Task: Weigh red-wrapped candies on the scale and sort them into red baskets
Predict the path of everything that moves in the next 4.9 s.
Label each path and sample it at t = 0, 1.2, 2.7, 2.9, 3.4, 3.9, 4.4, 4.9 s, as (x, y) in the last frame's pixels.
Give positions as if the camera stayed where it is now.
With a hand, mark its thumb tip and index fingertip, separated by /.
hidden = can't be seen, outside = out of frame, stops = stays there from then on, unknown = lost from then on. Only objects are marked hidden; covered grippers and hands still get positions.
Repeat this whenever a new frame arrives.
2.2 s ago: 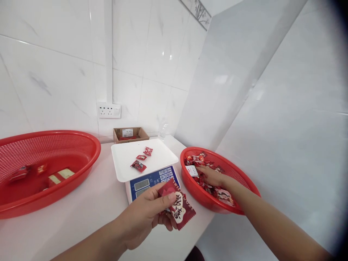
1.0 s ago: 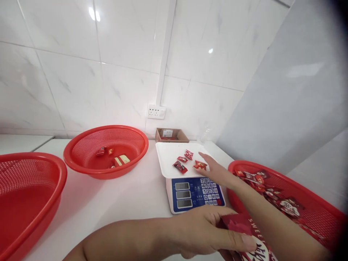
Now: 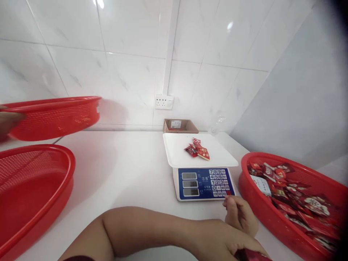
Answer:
red plastic basket: (28, 197) (28, 197) (28, 197) (28, 197) (28, 197) (28, 197) (28, 197) (120, 139)

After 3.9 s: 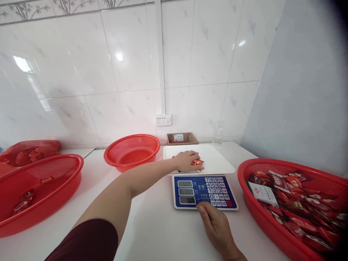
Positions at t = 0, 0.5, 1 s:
left hand: (203, 169)/(201, 160) (185, 147)/(185, 146) (151, 156)/(146, 151)

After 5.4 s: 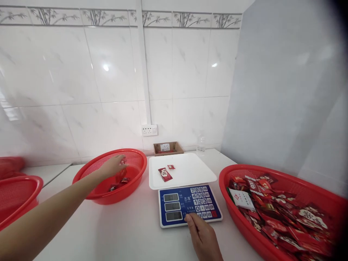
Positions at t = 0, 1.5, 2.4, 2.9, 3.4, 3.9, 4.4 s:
white and green packet: (241, 199) (241, 199) (249, 187) (176, 173) stops
right hand: (186, 217)/(185, 228) (189, 219)/(185, 227) (250, 190)/(239, 183) (229, 182)/(225, 178) (251, 224)/(238, 200) (268, 216)/(252, 199) unknown

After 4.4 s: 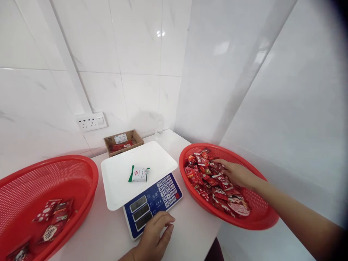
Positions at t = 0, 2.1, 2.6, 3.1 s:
bunch of red candy packets: hidden (228, 176) (197, 167) (166, 157)

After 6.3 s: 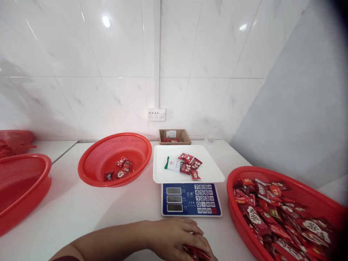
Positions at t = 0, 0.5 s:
left hand: outside/(215, 253) (192, 239)/(206, 242)

